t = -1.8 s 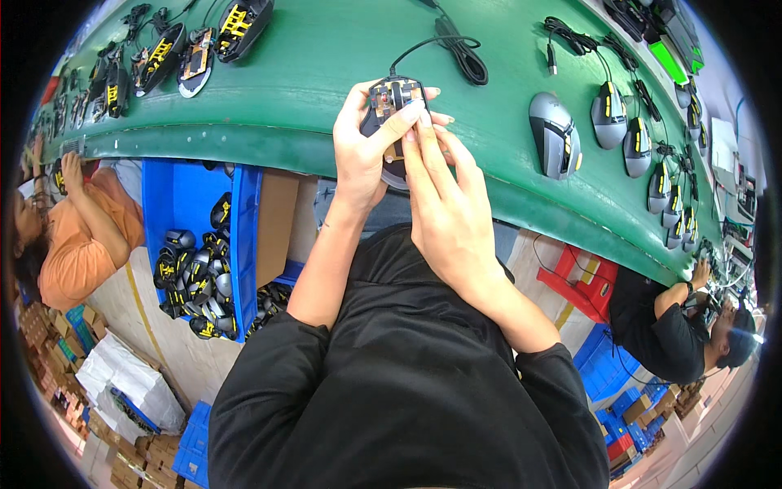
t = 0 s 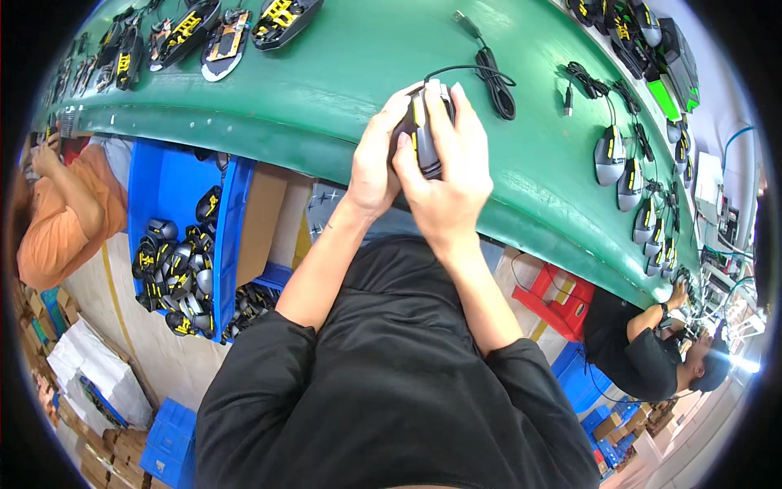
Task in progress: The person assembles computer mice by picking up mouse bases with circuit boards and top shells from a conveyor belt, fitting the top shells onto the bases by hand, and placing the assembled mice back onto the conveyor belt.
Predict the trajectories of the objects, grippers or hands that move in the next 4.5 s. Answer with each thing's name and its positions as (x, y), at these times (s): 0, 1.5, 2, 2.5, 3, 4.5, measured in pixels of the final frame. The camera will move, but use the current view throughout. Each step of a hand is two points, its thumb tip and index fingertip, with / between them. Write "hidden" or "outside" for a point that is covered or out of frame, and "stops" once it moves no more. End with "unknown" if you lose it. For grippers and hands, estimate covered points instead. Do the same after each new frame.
grey mouse top shell with yellow buttons: (429, 128) (580, 75) (531, 109) (579, 114) stops
grey mouse top shell with yellow buttons: (285, 17) (285, 17) (285, 17) (285, 17) (481, 108) (526, 112)
wired mouse base with circuit board: (225, 45) (225, 45) (225, 45) (225, 45) (249, 45) (388, 131)
left hand: (394, 106)/(423, 83) (415, 103)/(447, 125) outside (260, 197)/(259, 165) (275, 43)/(222, 50) (375, 82)/(415, 75)
right hand: (413, 140)/(441, 92) (602, 86)/(583, 79) (516, 125)/(558, 106) (364, 61)/(352, 10) (502, 72)/(507, 70) (473, 99)/(474, 93)

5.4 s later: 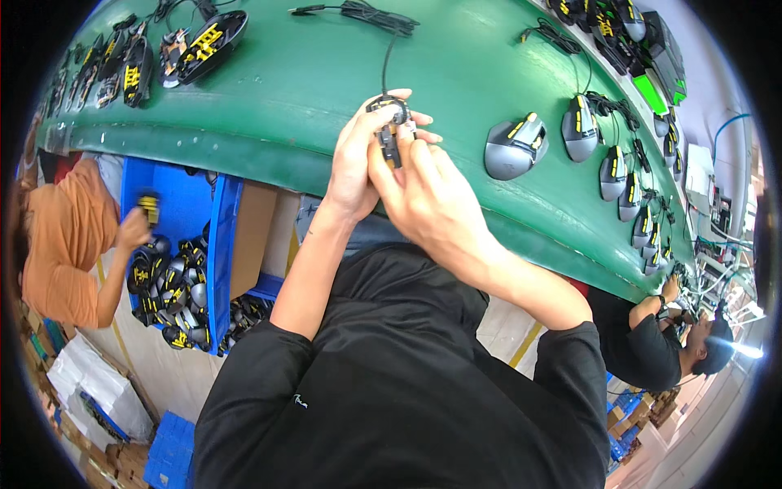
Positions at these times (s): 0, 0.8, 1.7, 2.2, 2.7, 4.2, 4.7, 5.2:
grey mouse top shell with yellow buttons: (516, 147) (500, 117) (399, 119) (401, 129) (395, 141) (412, 95) (541, 102) (559, 95)
left hand: (374, 104)/(407, 94) (386, 115)/(393, 89) (362, 96)/(401, 79) (396, 111)/(400, 82) (380, 122)/(399, 101) (386, 115)/(386, 82) (343, 95)/(369, 84) (353, 107)/(367, 96)
right hand: (408, 172)/(382, 136) (469, 130)/(507, 102) (382, 149)/(402, 98) (385, 161)/(405, 91) (409, 155)/(434, 108) (440, 118)/(442, 116) (554, 115)/(563, 128) (544, 103)/(584, 108)

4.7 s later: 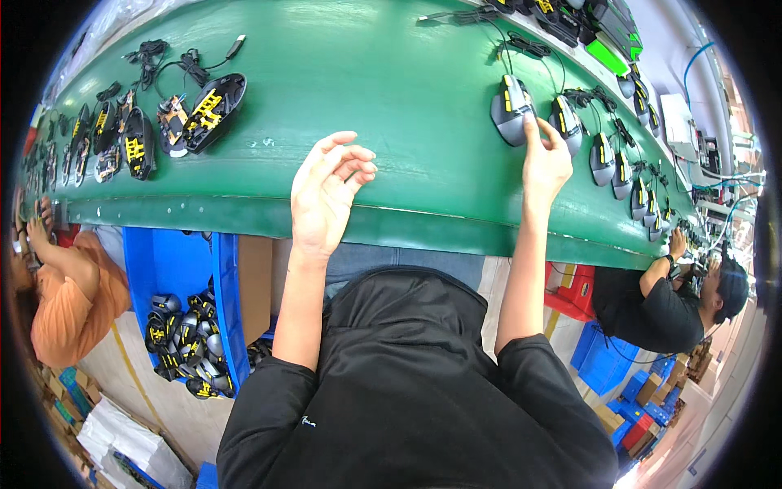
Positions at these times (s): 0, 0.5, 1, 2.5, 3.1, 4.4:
grey mouse top shell with yellow buttons: (512, 110) (528, 100) (540, 106) stops
grey mouse top shell with yellow buttons: (214, 111) (214, 111) (219, 107) (481, 120) (481, 120) (339, 159)
wired mouse base with circuit board: (172, 125) (172, 125) (179, 128) (355, 177) (340, 177) (327, 173)
left hand: (331, 151)/(351, 134) (341, 160)/(352, 147) (189, 149)/(179, 140) (375, 175)/(351, 127) (327, 162)/(347, 122) (303, 147)/(330, 128)
right hand: (527, 119)/(539, 128) (515, 110)/(554, 103) (245, 120)/(236, 103) (382, 160)/(390, 140) (390, 228)/(364, 203) (347, 201)/(378, 145)

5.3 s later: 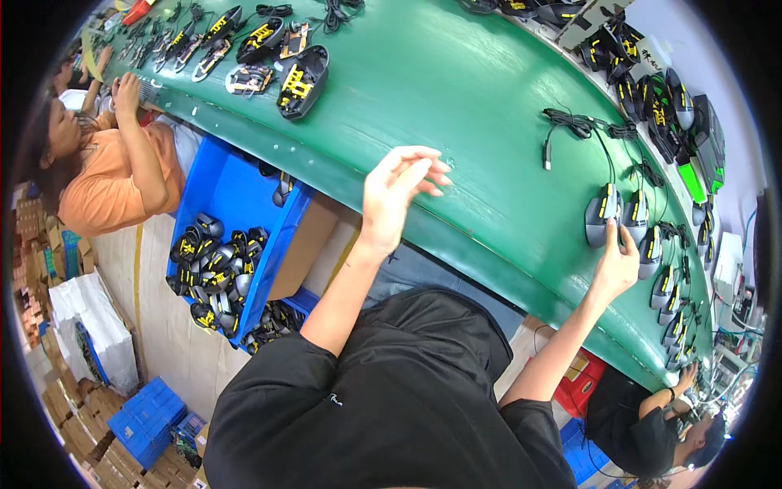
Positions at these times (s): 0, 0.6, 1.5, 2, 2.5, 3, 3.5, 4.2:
wired mouse base with circuit board: hidden outside outside outside outside hidden hidden (465, 185)
grey mouse top shell with yellow buttons: hidden (624, 87) (624, 87) (624, 87) (624, 87) (620, 97) (618, 173) (539, 206)
left hand: (423, 166)/(437, 155) (413, 166)/(415, 157) (532, 18)/(525, 7) outside outside unknown
right hand: (610, 220)/(621, 231) (451, 178)/(463, 155) (465, 174)/(475, 156) (452, 173)/(461, 157) (539, 121)/(552, 118) (597, 103)/(623, 110) (612, 163)/(632, 174) (519, 203)/(556, 191)

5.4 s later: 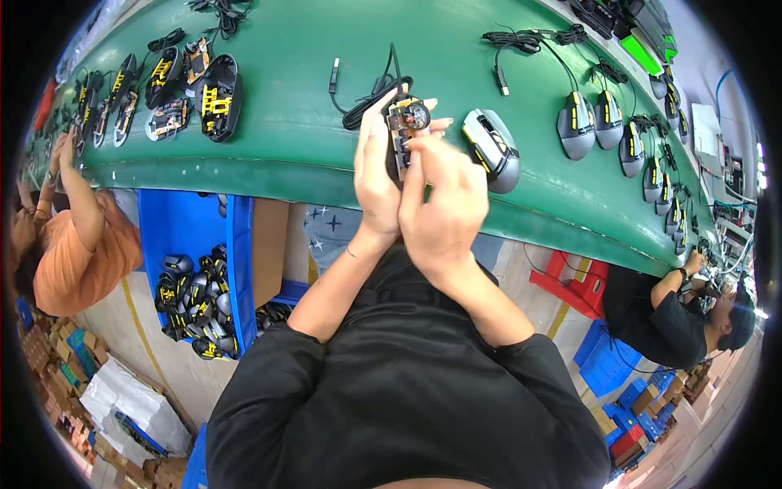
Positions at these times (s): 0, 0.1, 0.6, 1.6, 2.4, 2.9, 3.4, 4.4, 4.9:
wired mouse base with circuit board: (404, 134) (395, 132) (395, 143) (387, 133) (368, 164) hidden hidden hidden hidden
grey mouse top shell with yellow buttons: (491, 149) (491, 149) (462, 140) (395, 121) (372, 182) (391, 118) (464, 2) (502, 58) (502, 58)
grey mouse top shell with yellow buttons: (220, 98) (220, 98) (220, 98) (220, 98) (220, 98) (220, 98) (220, 98) (220, 98) (389, 69)
left hand: (372, 121)/(403, 91) (356, 111)/(395, 86) (363, 109)/(403, 84) (367, 110)/(394, 91) (353, 212)/(349, 155) (418, 177)/(387, 105) (485, 35)/outside (202, 145)/(194, 133) (209, 75)/(189, 75)
right hand: (423, 153)/(431, 138) (402, 180)/(393, 152) (439, 146)/(470, 104) (399, 174)/(423, 128) (387, 210)/(413, 152) (415, 143)/(412, 138) (519, 20)/(531, 21) (331, 83)/(359, 59) (417, 67)/(440, 41)

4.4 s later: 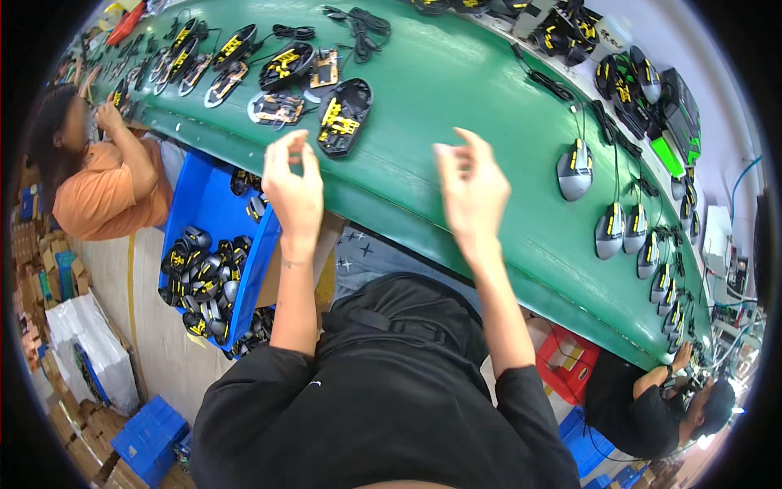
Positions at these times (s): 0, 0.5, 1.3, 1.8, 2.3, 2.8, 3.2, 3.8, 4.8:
grey mouse top shell with yellow buttons: (345, 117) (491, 151) (532, 166) (538, 176) (518, 186) (528, 171) (528, 171) (528, 171) (518, 175)
wired mouse base with circuit board: (276, 109) (275, 104) (280, 114) (322, 163) (426, 166) (435, 183) (431, 180) (432, 185) (416, 182)
left hand: (312, 146)/(309, 131) (334, 85)/(315, 75) (274, 124)/(277, 95) (338, 153)/(341, 132) (415, 134)/(444, 130) (422, 152)/(453, 136) (420, 155)/(445, 138) (452, 176)/(448, 143) (430, 169)/(430, 139)
right hand: (447, 146)/(469, 133) (509, 155)/(530, 138) (506, 165)/(546, 139) (512, 173)/(550, 145) (489, 198)/(528, 156) (473, 178)/(469, 176) (458, 177)/(471, 173) (461, 145)/(469, 132) (524, 188)/(541, 160)

